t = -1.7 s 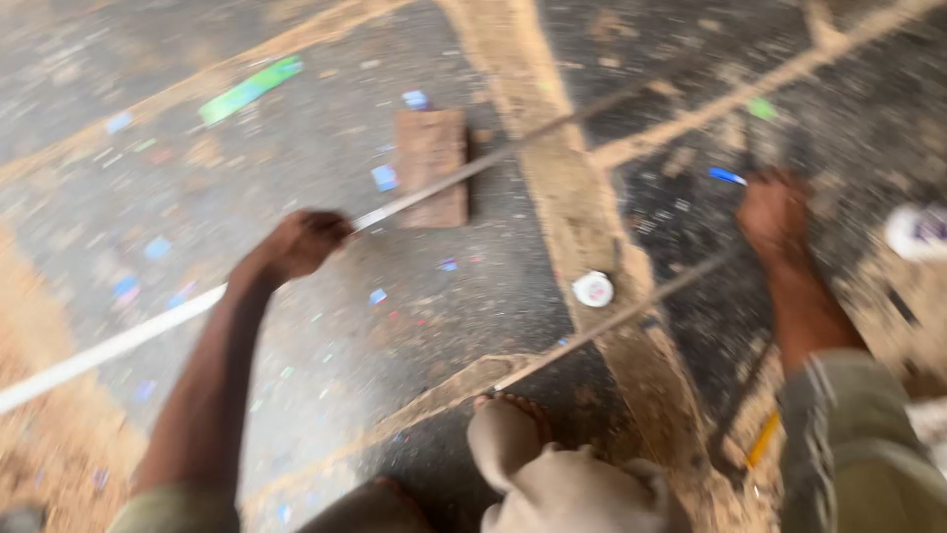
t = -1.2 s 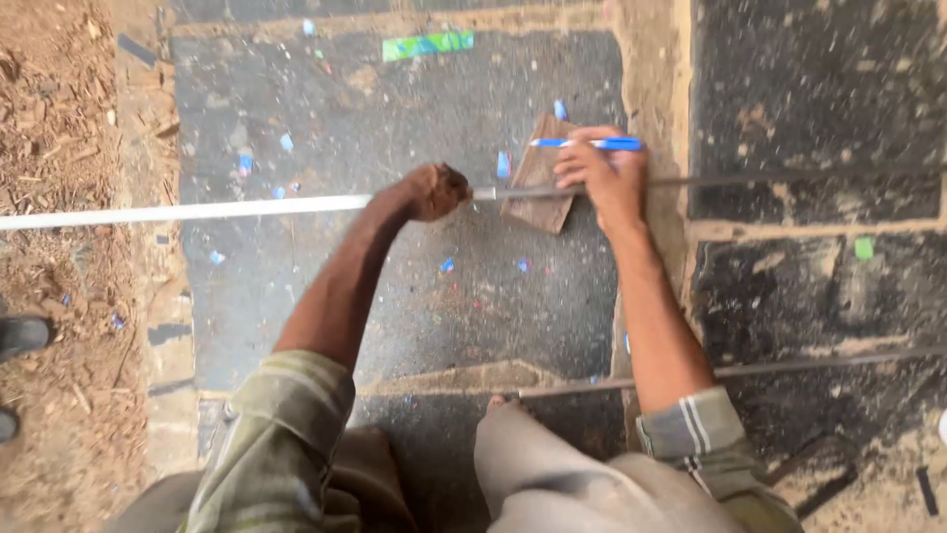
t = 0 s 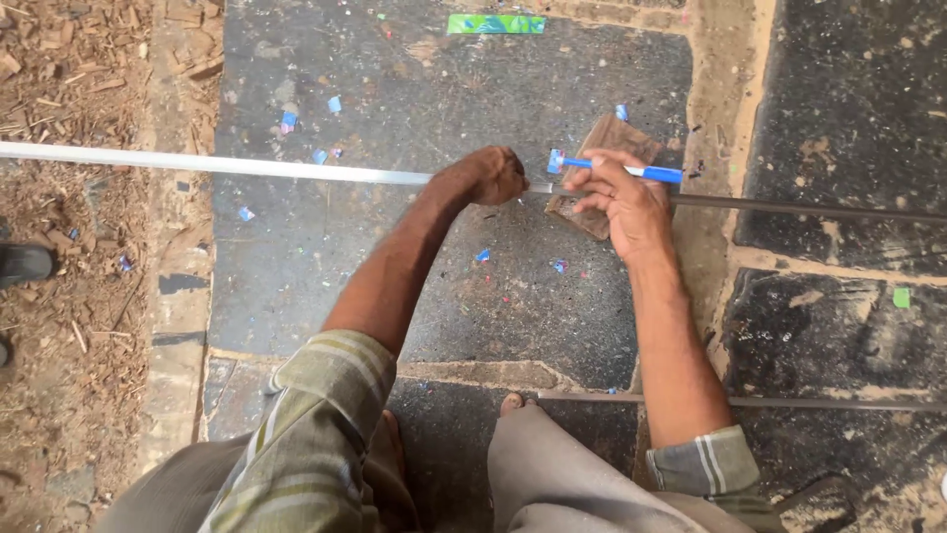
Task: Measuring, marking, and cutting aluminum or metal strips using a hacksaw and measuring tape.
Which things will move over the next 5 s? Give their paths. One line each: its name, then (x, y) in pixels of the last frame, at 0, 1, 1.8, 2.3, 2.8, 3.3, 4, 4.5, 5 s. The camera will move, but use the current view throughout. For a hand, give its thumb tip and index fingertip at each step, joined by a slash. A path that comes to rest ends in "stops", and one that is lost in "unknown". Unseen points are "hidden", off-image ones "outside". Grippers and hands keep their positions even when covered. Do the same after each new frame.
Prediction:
blue and white pen: (621, 169) (595, 166) (611, 162) (597, 161) (614, 164) (613, 180) (607, 177) (584, 181) (581, 186)
bundle of long aluminum strips: (530, 187) (533, 180) (535, 178) stops
left hand: (528, 180)/(520, 188) (527, 173)/(532, 176) (523, 172)/(531, 166) (527, 172)/(530, 164) (521, 165)/(526, 168) (527, 160)/(520, 161) (528, 162)/(520, 165) (538, 173)/(524, 169) (518, 156)/(521, 153)
right hand: (599, 160)/(589, 154) (563, 166)/(566, 165) (575, 160)/(579, 159) (563, 161)/(563, 161) (582, 155)/(584, 154) (580, 174)/(578, 166) (575, 177)/(574, 170) stops

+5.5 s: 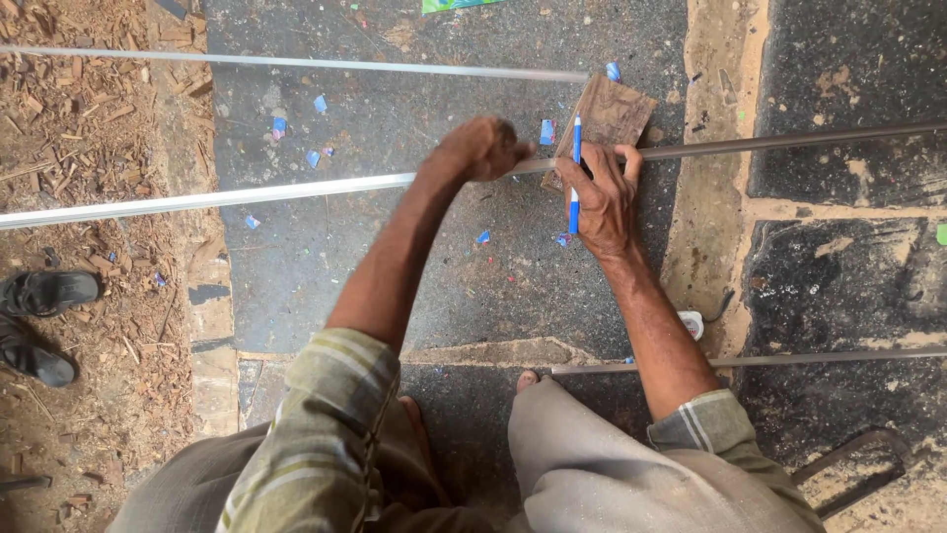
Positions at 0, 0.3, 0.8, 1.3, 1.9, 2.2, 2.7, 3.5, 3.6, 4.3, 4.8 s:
blue and white pen: (576, 176) (567, 177) (598, 259) (571, 264) stops
hacksaw with yellow blade: (849, 471) (849, 471) (849, 471) (849, 471) (833, 492) outside (685, 219) (672, 198) (693, 196) (684, 186) (658, 169)
bundle of long aluminum strips: (530, 166) (522, 164) (532, 164) (562, 164) (583, 145) (575, 150) (562, 137) (566, 135) (568, 136) (575, 129) (578, 126)
left hand: (529, 143)/(511, 149) (522, 165)/(511, 175) (528, 162)/(512, 163) (543, 164)/(535, 166) (570, 152)/(574, 140) (558, 160)/(566, 134) (559, 144)/(554, 133) (559, 144)/(560, 123) (557, 143)/(563, 128) (569, 138)/(569, 130) (569, 138)/(572, 125)
right hand: (560, 172)/(557, 162) (558, 174)/(552, 166) (593, 261)/(604, 229) (660, 405)/(663, 396) (773, 502)/(747, 516) outside (672, 276)/(661, 268) (611, 284)/(607, 276) (612, 285)/(609, 277) (627, 306)/(622, 287) (633, 293)/(623, 279)

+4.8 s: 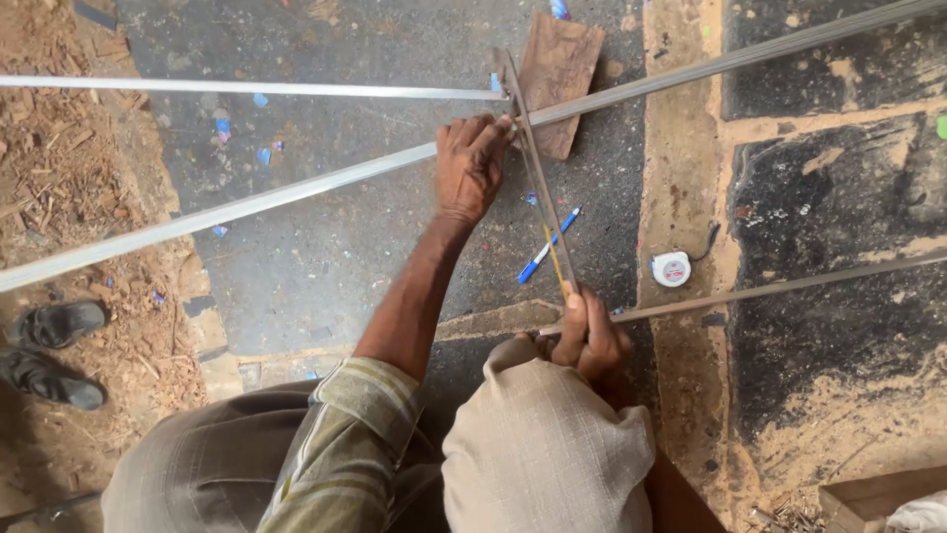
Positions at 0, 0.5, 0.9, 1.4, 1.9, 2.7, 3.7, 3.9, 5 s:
hacksaw with yellow blade: (537, 178) (512, 127) (508, 144) (497, 145) (499, 155) (512, 191) (516, 178) (486, 120) (492, 88)
bundle of long aluminum strips: (515, 123) (507, 140) (500, 148) (505, 149) (497, 148) (495, 152) (507, 159) stops
left hand: (508, 137)/(508, 123) (505, 145)/(503, 137) (501, 145)/(494, 154) (502, 144)/(503, 163) (499, 150)/(480, 171) (501, 150)/(490, 165) stops
right hand: (581, 299)/(572, 284) (552, 236)/(546, 228) (557, 235)/(548, 227) (553, 244)/(544, 236) (559, 258)/(545, 251) (572, 312)/(558, 308) (577, 297)/(565, 300) (545, 230)/(539, 235) (552, 191)/(544, 203)

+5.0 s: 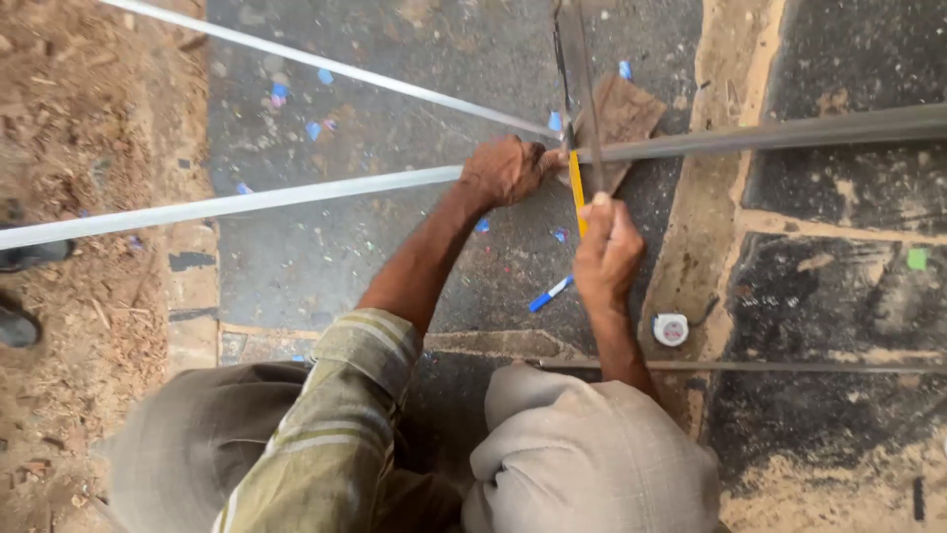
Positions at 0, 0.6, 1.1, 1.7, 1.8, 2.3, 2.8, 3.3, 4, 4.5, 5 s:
hacksaw with yellow blade: (580, 92) (580, 93) (570, 97) (570, 144) (585, 218) (578, 209) (568, 200) (567, 199) (558, 131) (577, 173) (568, 173)
left hand: (558, 151)/(532, 164) (564, 162)/(536, 174) (557, 167)/(533, 175) (563, 174)/(535, 188) (563, 169)/(541, 173) (557, 157)/(534, 163) (552, 160)/(527, 176) (552, 164)/(525, 179) (561, 155)/(528, 174) (565, 165)/(534, 183) (549, 165)/(521, 187)
right hand: (602, 203)/(587, 211) (596, 205)/(581, 213) (598, 200)/(583, 212) (594, 265)/(581, 274) (606, 328)/(590, 336) (601, 317)/(585, 324) (565, 209)/(554, 218) (585, 296)/(570, 307) (575, 250)/(570, 258) (594, 297)/(585, 310) (573, 266)/(569, 283)

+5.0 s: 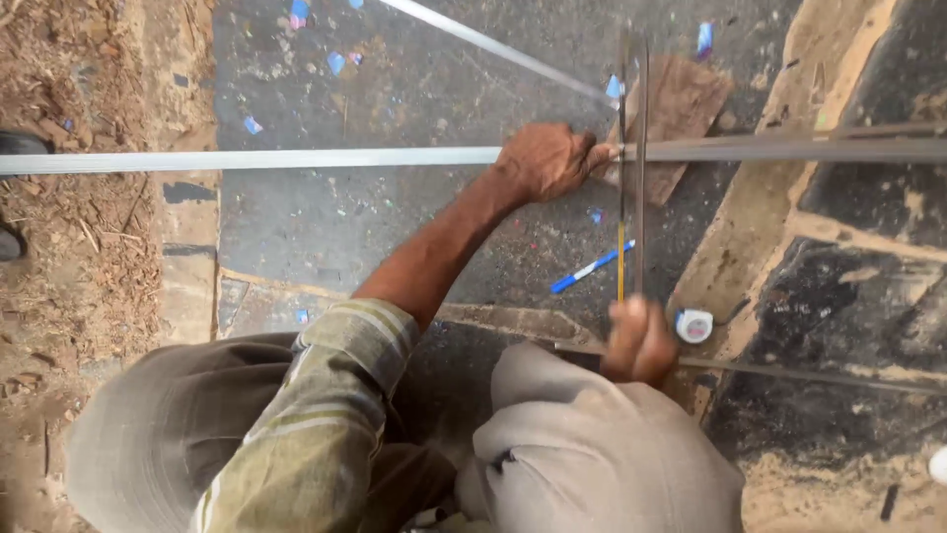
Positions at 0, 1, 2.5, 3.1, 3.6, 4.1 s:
hacksaw with yellow blade: (632, 170) (649, 94) (658, 64) (647, 100) (656, 89) (635, 173)
left hand: (605, 155)/(565, 172) (623, 160)/(579, 172) (624, 156)/(580, 167) (617, 142)/(580, 146) (618, 145)/(578, 161) (626, 135)/(580, 154)
right hand: (621, 271)/(610, 287) (653, 225)/(633, 238) (655, 157)/(636, 166) (637, 217)/(622, 222) (648, 208)/(629, 217) (629, 309)/(615, 312)

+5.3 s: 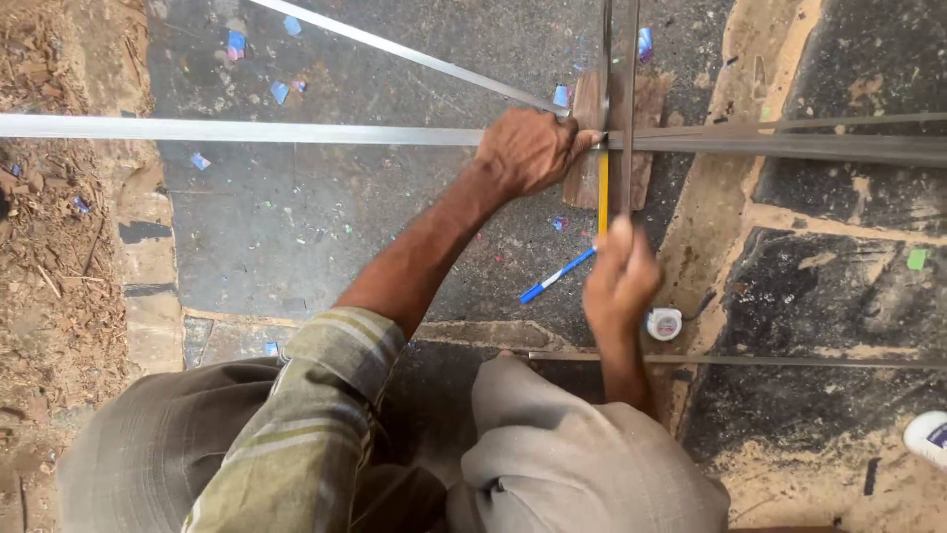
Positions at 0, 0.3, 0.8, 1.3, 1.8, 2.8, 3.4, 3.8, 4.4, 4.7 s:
hacksaw with yellow blade: (616, 104) (618, 91) (612, 29) (614, 18) (616, 60) (623, 173) (618, 166) (630, 135) (847, 232) (790, 229)
bundle of long aluminum strips: (577, 141) (582, 142) (575, 141) (568, 141) (570, 142) (578, 129) (576, 166) (592, 169) (621, 168) (621, 174)
left hand: (596, 146)/(554, 158) (601, 131)/(557, 149) (591, 136)/(553, 147) (587, 144)/(548, 151) (592, 131)/(558, 141) (595, 130)/(550, 154) (594, 151)/(561, 163) (596, 167)/(579, 162) (625, 173)/(582, 170) (631, 184)/(595, 177)
right hand: (620, 223)/(604, 230) (617, 238)/(604, 244) (615, 170)/(600, 179) (616, 122)/(601, 134) (623, 175)/(600, 196) (628, 307)/(603, 318) (614, 301)/(594, 310) (612, 193)/(603, 199) (804, 389)/(747, 393) (774, 365)/(727, 369)

